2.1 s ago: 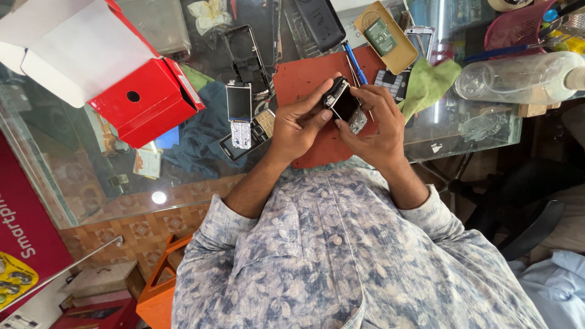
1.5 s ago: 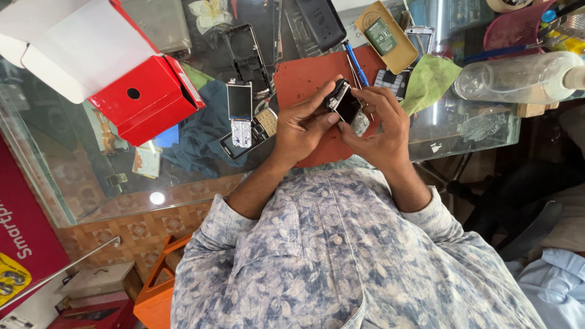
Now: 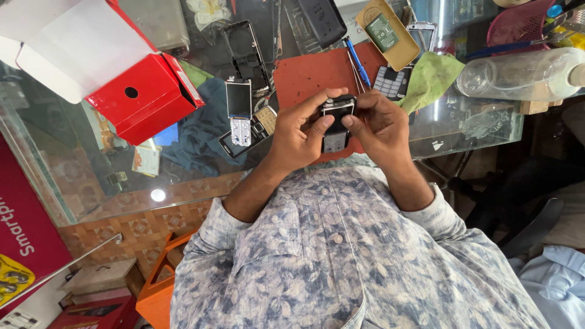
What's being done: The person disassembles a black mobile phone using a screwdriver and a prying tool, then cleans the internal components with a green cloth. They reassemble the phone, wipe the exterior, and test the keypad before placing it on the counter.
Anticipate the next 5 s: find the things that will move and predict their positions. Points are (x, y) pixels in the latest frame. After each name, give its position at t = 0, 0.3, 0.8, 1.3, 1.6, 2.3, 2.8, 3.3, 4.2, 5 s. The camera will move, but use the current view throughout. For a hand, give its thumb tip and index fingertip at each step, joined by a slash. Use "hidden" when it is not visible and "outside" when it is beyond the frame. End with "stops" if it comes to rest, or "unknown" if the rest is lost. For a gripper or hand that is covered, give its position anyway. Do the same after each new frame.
black mobile phone with exposed screen and keypad board: (336, 124) (343, 120) (354, 107) (342, 121) (329, 139) (337, 141) (334, 136) (336, 135) (345, 129) (350, 134)
left hand: (331, 116)/(334, 88) (337, 124)/(342, 98) (336, 127)/(340, 104) (324, 124)/(323, 106) (333, 139)/(331, 115) (329, 141)/(338, 122) (333, 135)/(335, 119) (336, 133)/(336, 120) (339, 138)/(336, 118) (346, 151)/(347, 127)
right hand: (345, 120)/(353, 105) (353, 119)/(362, 108) (373, 108)/(380, 95) (360, 125)/(371, 101) (352, 133)/(359, 115) (343, 139)/(350, 122) (346, 142)/(347, 125) (344, 139)/(349, 128) (365, 120)/(366, 104) (352, 134)/(352, 118)

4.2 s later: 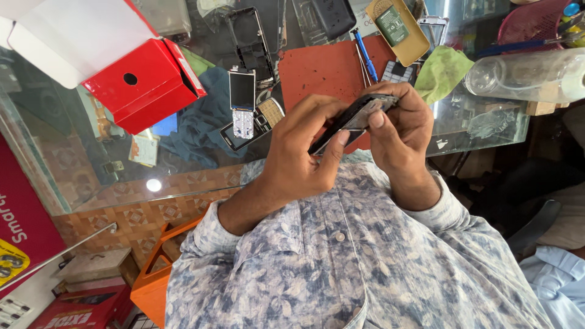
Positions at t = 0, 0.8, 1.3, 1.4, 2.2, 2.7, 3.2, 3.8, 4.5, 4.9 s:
black mobile phone with exposed screen and keypad board: (353, 122) (356, 129) (353, 127) (353, 128) (349, 131) (330, 126) (331, 126) (327, 87) (318, 105) (313, 105)
light green cloth: (441, 74) (441, 74) (441, 74) (441, 74) (441, 74) (441, 74) (441, 74) (441, 74) (438, 83) (464, 105)
left hand: (346, 132)/(344, 110) (352, 145)/(354, 121) (348, 142)/(355, 115) (342, 144)/(353, 112) (358, 141)/(355, 121) (341, 148)/(325, 151) (329, 137)/(310, 164) (296, 104)/(253, 54) (315, 109)/(311, 83) (306, 108)/(305, 83)
right hand: (373, 115)/(375, 97) (358, 129)/(359, 112) (371, 115)/(363, 103) (377, 113)/(366, 102) (366, 127)/(364, 115) (352, 162)/(366, 166) (356, 164)/(370, 167) (351, 107)/(357, 86) (426, 91)/(442, 81) (496, 101)/(508, 106)

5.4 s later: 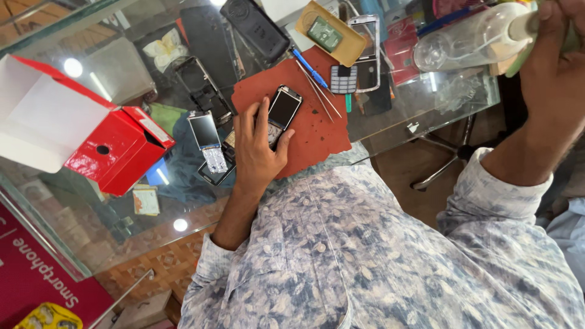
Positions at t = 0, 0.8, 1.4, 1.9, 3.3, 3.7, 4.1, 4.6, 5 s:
light green cloth: (526, 53) (540, 47) (550, 42) (572, 89) (298, 127) (254, 125) (250, 114) (257, 102) (250, 109)
left hand: (292, 131)/(265, 97) (299, 136)/(263, 97) (298, 133)/(263, 95) (303, 136)/(264, 97) (289, 146)/(261, 127) (282, 137)/(267, 122) stops
right hand: (552, 20)/(549, 3) (529, 31)/(537, 13) (524, 37)/(578, 9) outside (307, 118)/(306, 112) (287, 123)/(270, 115) (286, 117)/(270, 106) (288, 109)/(275, 98) (290, 115)/(272, 103)

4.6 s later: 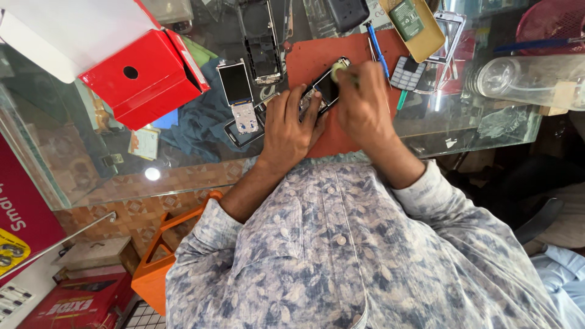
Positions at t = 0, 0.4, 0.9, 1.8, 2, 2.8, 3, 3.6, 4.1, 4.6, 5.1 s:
black mobile phone with exposed screen and keypad board: (319, 91) (318, 89) (326, 89) (322, 91) (323, 93) (326, 91) (321, 94) (334, 92) (348, 83) (338, 89) (335, 87)
light green cloth: (342, 71) (330, 77) (333, 97) (331, 83) (350, 73) (325, 94) (343, 67) (327, 89) (346, 85) (376, 72) (355, 68)
left hand: (323, 114)/(315, 93) (323, 115)/(315, 93) (322, 114)/(315, 93) (324, 115)/(316, 94) (324, 115)/(317, 95) (323, 115)/(315, 95) (323, 116)/(315, 94) (333, 115)/(326, 95) (343, 110)/(338, 86) (336, 111)/(330, 90) (337, 111)/(328, 91)
right hand: (342, 89)/(335, 73) (341, 96)/(329, 78) (346, 109)/(331, 93) (338, 97)/(329, 81) (354, 90)/(346, 74) (335, 107)/(325, 89) (341, 89)/(335, 70) (328, 106)/(325, 87) (351, 103)/(345, 83) (378, 86)/(373, 68) (357, 91)/(349, 76)

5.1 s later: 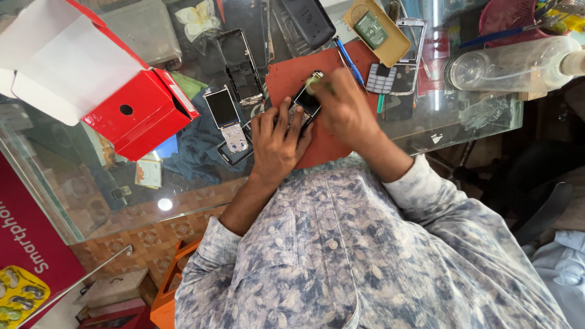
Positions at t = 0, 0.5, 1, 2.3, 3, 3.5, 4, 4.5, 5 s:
light green cloth: (317, 85) (309, 110) (309, 92) (378, 97) (367, 128) (361, 156) outside outside outside
left hand: (309, 126)/(297, 109) (310, 125)/(295, 109) (311, 126)/(299, 109) (313, 131)/(288, 103) (320, 135)/(305, 106) (358, 149)/(357, 143) (353, 137)/(347, 137) (353, 134)/(350, 132) (344, 138)/(340, 135)
right hand: (324, 106)/(313, 93) (324, 120)/(310, 108) (322, 105)/(309, 92) (374, 93)/(379, 88) (367, 132)/(370, 127) (375, 154)/(379, 155) outside outside outside

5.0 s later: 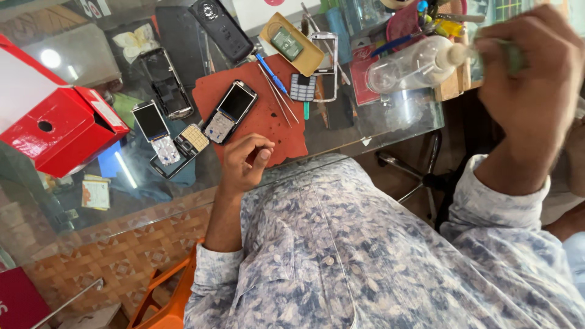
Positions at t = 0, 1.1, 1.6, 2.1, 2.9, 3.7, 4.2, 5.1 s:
black mobile phone with exposed screen and keypad board: (229, 112) (244, 117) (246, 109) (246, 113) (253, 112) stops
light green cloth: (507, 55) (258, 96) (256, 108) (259, 83) (255, 94) (267, 114) (269, 107) (285, 66)
left hand: (271, 149)/(271, 146) (247, 139)/(238, 115) (250, 135)/(236, 112) (252, 135)/(244, 116) (258, 136)/(246, 123) (259, 136)/(247, 122) (255, 136)/(252, 118) (257, 135)/(252, 118)
right hand: (510, 54)/(502, 47) (269, 113)/(249, 99) (267, 119)/(250, 106) (267, 100)/(250, 89) (273, 109)/(250, 98) (282, 122)/(261, 113) (280, 117)/(259, 104) (298, 82)/(281, 66)

